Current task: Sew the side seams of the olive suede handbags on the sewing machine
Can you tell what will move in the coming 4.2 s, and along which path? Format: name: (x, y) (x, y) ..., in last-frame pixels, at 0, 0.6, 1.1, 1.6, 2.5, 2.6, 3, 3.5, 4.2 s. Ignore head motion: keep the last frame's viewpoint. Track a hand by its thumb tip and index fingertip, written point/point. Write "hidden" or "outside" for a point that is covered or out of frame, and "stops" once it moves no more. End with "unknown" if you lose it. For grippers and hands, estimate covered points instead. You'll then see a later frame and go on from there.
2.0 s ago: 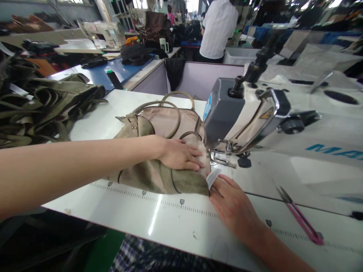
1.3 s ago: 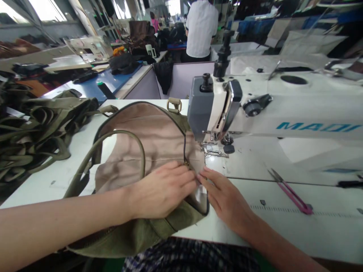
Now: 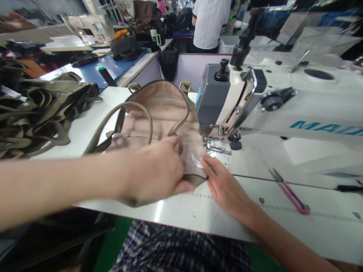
olive suede handbag: (156, 144) (145, 172) (147, 180) (150, 180) (151, 180) (151, 180) (153, 170) (156, 149) (156, 150)
left hand: (190, 188)/(171, 182) (180, 261)/(183, 216) outside/(196, 247) (194, 202)/(211, 191) (186, 184)/(205, 174) (188, 185)/(205, 174) (184, 172)/(205, 161) (202, 195)/(192, 176) (185, 197)/(195, 191)
right hand: (210, 175)/(197, 159) (209, 218)/(193, 214) (206, 245)/(196, 243) (207, 248)/(193, 238) (202, 238)/(196, 249) (202, 238)/(197, 249) (210, 218)/(199, 220) (208, 189)/(200, 187) (212, 196)/(200, 187)

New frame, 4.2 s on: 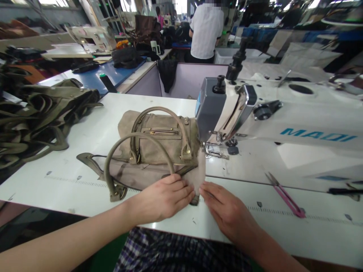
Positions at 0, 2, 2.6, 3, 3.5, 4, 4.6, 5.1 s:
olive suede handbag: (156, 155) (123, 158) (90, 225) (86, 227) (88, 222) (91, 201) (96, 198) (101, 197)
left hand: (185, 202)/(195, 195) (156, 163)/(177, 162) outside/(143, 224) (117, 222)/(155, 188) (162, 178)/(169, 174) (161, 154)/(156, 154) (161, 147)/(167, 141) (168, 159)/(166, 149)
right hand: (211, 200)/(199, 192) (175, 167)/(171, 146) (179, 200)/(174, 185) (187, 184)/(174, 177) (188, 178)/(173, 172) (182, 214)/(167, 187) (166, 244)/(142, 232) (171, 228)/(163, 213)

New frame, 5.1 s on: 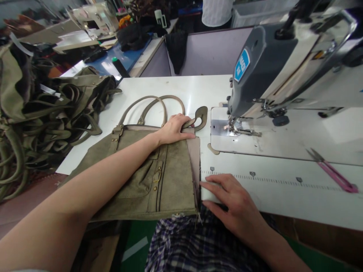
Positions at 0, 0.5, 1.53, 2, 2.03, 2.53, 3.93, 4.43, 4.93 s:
olive suede handbag: (142, 170) (141, 171) (137, 174) (140, 176) (140, 176) (140, 177) (178, 151) (177, 156) (178, 147)
right hand: (208, 196)/(200, 184) (204, 188)/(198, 174) (197, 193)/(198, 193) (203, 194)/(194, 196) (204, 196)/(195, 198) (205, 194)/(189, 173) (236, 168)/(223, 171) (238, 167)/(228, 172) (238, 167)/(220, 167)

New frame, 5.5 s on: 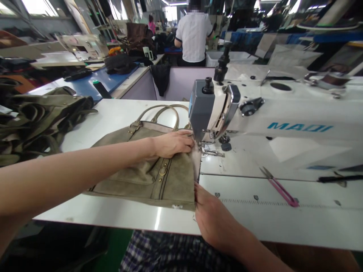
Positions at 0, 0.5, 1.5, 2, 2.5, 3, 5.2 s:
olive suede handbag: (147, 165) (138, 195) (140, 210) (140, 211) (140, 211) (141, 211) (144, 188)
right hand: (193, 210)/(173, 196) (196, 226)/(180, 210) (210, 223)/(199, 202) (201, 224)/(188, 223) (206, 226)/(192, 228) (209, 229)/(192, 226) (203, 199)/(188, 194)

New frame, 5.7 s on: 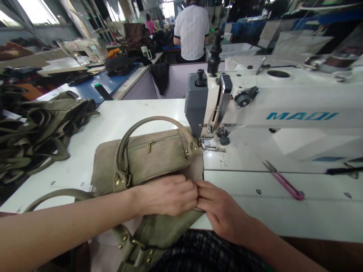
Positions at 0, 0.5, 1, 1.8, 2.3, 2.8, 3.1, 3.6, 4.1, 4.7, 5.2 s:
olive suede handbag: (145, 185) (145, 182) (145, 183) (148, 165) (145, 167) (145, 175) (147, 176) (147, 172) (148, 164) (153, 149) (155, 139)
left hand: (185, 192)/(188, 193) (172, 167)/(188, 155) (174, 167)/(194, 158) (174, 152)/(195, 143) (190, 249)/(184, 212) (193, 247)/(195, 225) (185, 234)/(194, 210) (198, 228)/(206, 187) (190, 229)/(195, 185) (186, 192)/(196, 180) (188, 169)/(194, 163)
right hand: (206, 201)/(189, 207) (203, 180)/(192, 179) (203, 177)/(193, 176) (205, 170)/(194, 167) (202, 192)/(191, 192) (202, 224)/(193, 228) (207, 226)/(194, 224) (206, 226)/(197, 228) (210, 205)/(198, 207) (210, 186)/(196, 182) (207, 169)/(194, 161)

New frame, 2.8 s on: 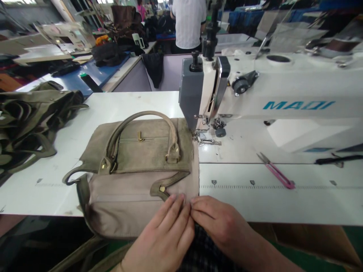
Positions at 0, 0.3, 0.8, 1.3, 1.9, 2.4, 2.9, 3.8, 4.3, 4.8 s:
olive suede handbag: (139, 170) (141, 171) (140, 166) (142, 159) (146, 143) (149, 133) (150, 123) (155, 106) hidden hidden
left hand: (189, 238)/(191, 217) (181, 226)/(190, 203) (194, 220)/(202, 180) (186, 221)/(191, 178) (181, 186)/(192, 174) (184, 162)/(190, 157) (187, 145)/(191, 141) (138, 129)/(147, 123) outside unknown
right hand: (197, 216)/(189, 220) (202, 218)/(189, 216) (202, 218)/(192, 220) (206, 198)/(194, 200) (206, 179)/(191, 176) (203, 163)/(190, 155) (203, 162)/(194, 150) unknown

